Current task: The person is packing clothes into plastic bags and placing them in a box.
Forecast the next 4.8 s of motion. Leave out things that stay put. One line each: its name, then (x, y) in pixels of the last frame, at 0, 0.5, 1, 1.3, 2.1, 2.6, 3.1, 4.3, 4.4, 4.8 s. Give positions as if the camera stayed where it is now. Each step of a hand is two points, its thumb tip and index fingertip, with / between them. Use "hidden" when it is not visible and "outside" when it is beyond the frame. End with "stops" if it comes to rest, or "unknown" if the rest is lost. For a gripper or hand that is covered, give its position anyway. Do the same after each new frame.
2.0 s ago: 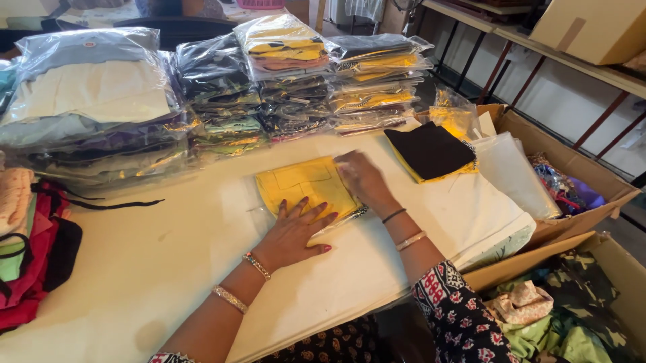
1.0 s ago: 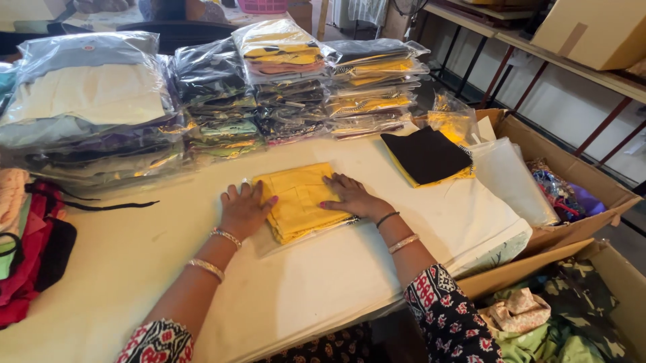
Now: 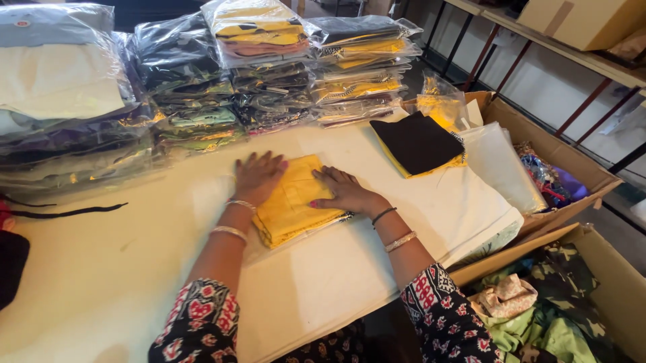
folded yellow garment in clear bag: (297, 200) (291, 199) (288, 199) (289, 196) (293, 195) (291, 193) (291, 195) (278, 198) stops
left hand: (286, 169)/(282, 156) (249, 188)/(235, 163) (243, 228)/(242, 210) (313, 225)/(308, 193) (318, 246)/(330, 214) (318, 245)/(329, 213) (318, 246)/(328, 214) (325, 235)/(311, 197) (326, 235)/(311, 198) (319, 233)/(316, 205)
right hand: (314, 205)/(315, 170) (313, 207)/(315, 171) (312, 208)/(315, 171) (313, 206)/(315, 171) (337, 178)/(344, 175) (345, 178)/(346, 167) (348, 177)/(350, 165) (337, 195)/(346, 187) (339, 190)/(352, 177) (349, 174)/(349, 172)

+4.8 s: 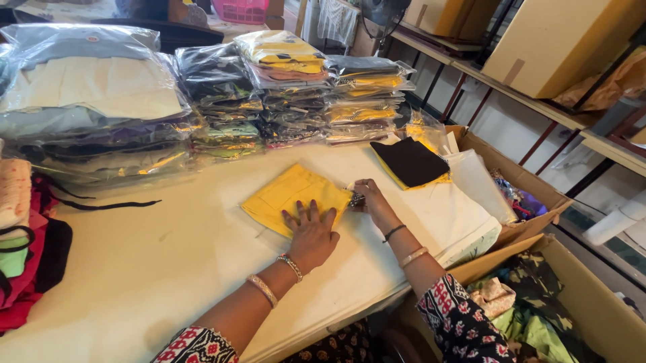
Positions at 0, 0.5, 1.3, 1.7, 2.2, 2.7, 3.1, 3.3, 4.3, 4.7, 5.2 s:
folded yellow garment in clear bag: (297, 202) (296, 199) (297, 202) (295, 201) (297, 201) (296, 204) (293, 207) (295, 207) (302, 211) (374, 103) (361, 54)
left hand: (335, 234)/(332, 210) (337, 235)/(332, 207) (337, 238)/(333, 208) (342, 240)/(342, 210) (339, 255)/(330, 219) (323, 295)/(312, 252) (318, 294)/(304, 262) (309, 237)/(294, 235) (273, 203)/(259, 205) stops
right hand: (357, 186)/(356, 184) (348, 181)/(352, 183) (347, 189)/(350, 187) (347, 190)/(348, 186) (352, 191)/(351, 187) (350, 190)/(354, 187) (351, 188)/(355, 186) (352, 186)/(356, 188) (332, 210)/(334, 192) (404, 125)/(404, 121) (372, 54)/(392, 57)

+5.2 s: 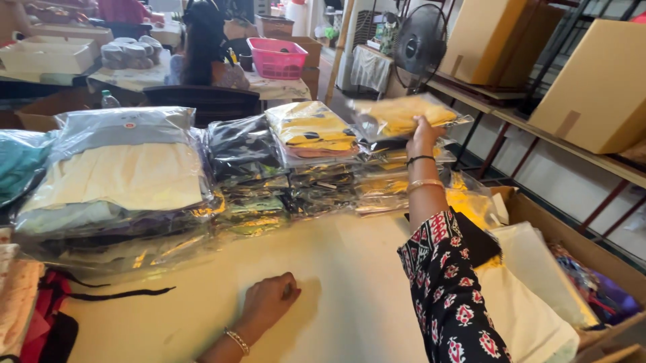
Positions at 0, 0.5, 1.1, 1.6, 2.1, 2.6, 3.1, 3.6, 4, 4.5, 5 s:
folded yellow garment in clear bag: (404, 116) (398, 127) (394, 129) (388, 128) (387, 129) (386, 131) (384, 131) (393, 122) stops
left hand: (300, 292)/(291, 292) (299, 293)/(290, 291) (298, 290)/(290, 289) (296, 291)/(289, 289) (296, 290)/(289, 290) (297, 290)/(288, 289) (296, 290)/(287, 288) (296, 287)/(288, 284) (295, 285)/(287, 281) (296, 286)/(288, 280) (286, 284)/(274, 282)
right hand: (416, 116)/(438, 118) (415, 122)/(414, 121) (442, 131)/(430, 112) (428, 137)/(418, 133) (401, 115)/(403, 108) (385, 139)/(390, 133) (387, 134)/(389, 125) (417, 154)/(417, 142) (465, 275)/(468, 254) outside outside

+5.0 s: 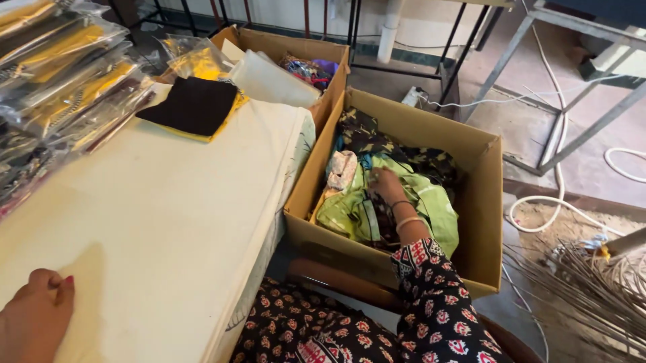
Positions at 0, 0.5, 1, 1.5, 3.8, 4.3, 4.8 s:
light green garment: (396, 204) (404, 215) (409, 220) (409, 217) (393, 194) (410, 162) (368, 189)
left hand: (69, 281)/(52, 293) (82, 278)/(67, 292) stops
right hand: (369, 184)/(371, 176) (341, 258)/(332, 259) (334, 230)/(333, 217) (333, 220)/(342, 202) (357, 231)/(343, 224) (412, 163)/(408, 151) (321, 244)/(320, 246)

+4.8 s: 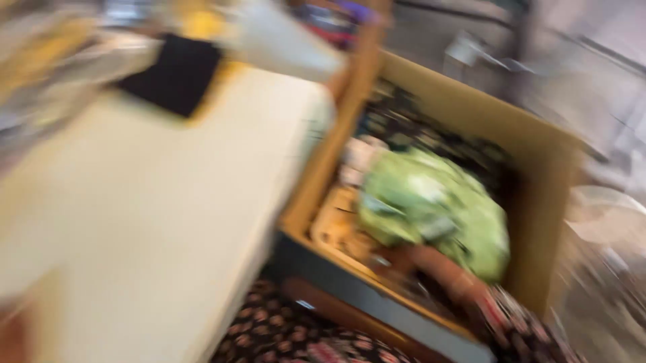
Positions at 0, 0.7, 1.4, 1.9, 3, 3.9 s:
empty clear plastic bag: hidden hidden (399, 212) (246, 234) (77, 267) (51, 261)
right hand: (347, 254)/(347, 253) (424, 233)/(411, 224) (431, 160)/(419, 165) (211, 145)/(202, 166) (62, 162)/(55, 164) (61, 151)/(67, 151)

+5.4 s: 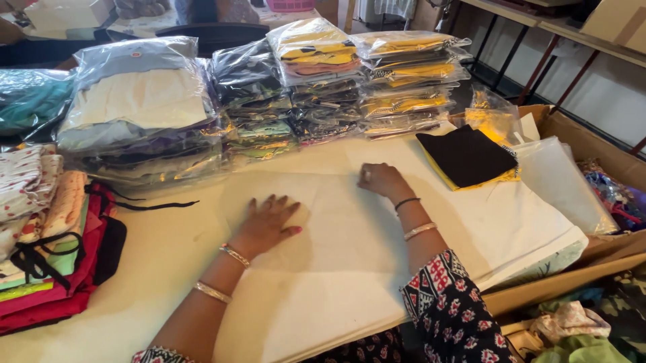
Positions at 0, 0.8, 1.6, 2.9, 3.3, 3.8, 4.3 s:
empty clear plastic bag: (308, 222) (299, 226) (306, 242) (303, 227) (300, 224) (291, 215) (296, 231)
folded black cloth: (466, 154) (466, 154) (466, 154) (467, 147) (473, 151) (471, 140) (463, 123)
left hand: (298, 230)/(296, 203) (247, 203)/(247, 182) (322, 227)/(313, 200) (319, 226)/(321, 214) (349, 266)/(348, 228) (347, 260)/(348, 245) (346, 254)/(347, 236)
right hand: (357, 185)/(361, 175) (351, 183)/(351, 182) (336, 203)/(331, 182) (441, 155)/(456, 147) (439, 152)/(457, 153) (472, 138)/(482, 139) (478, 117)/(477, 114)

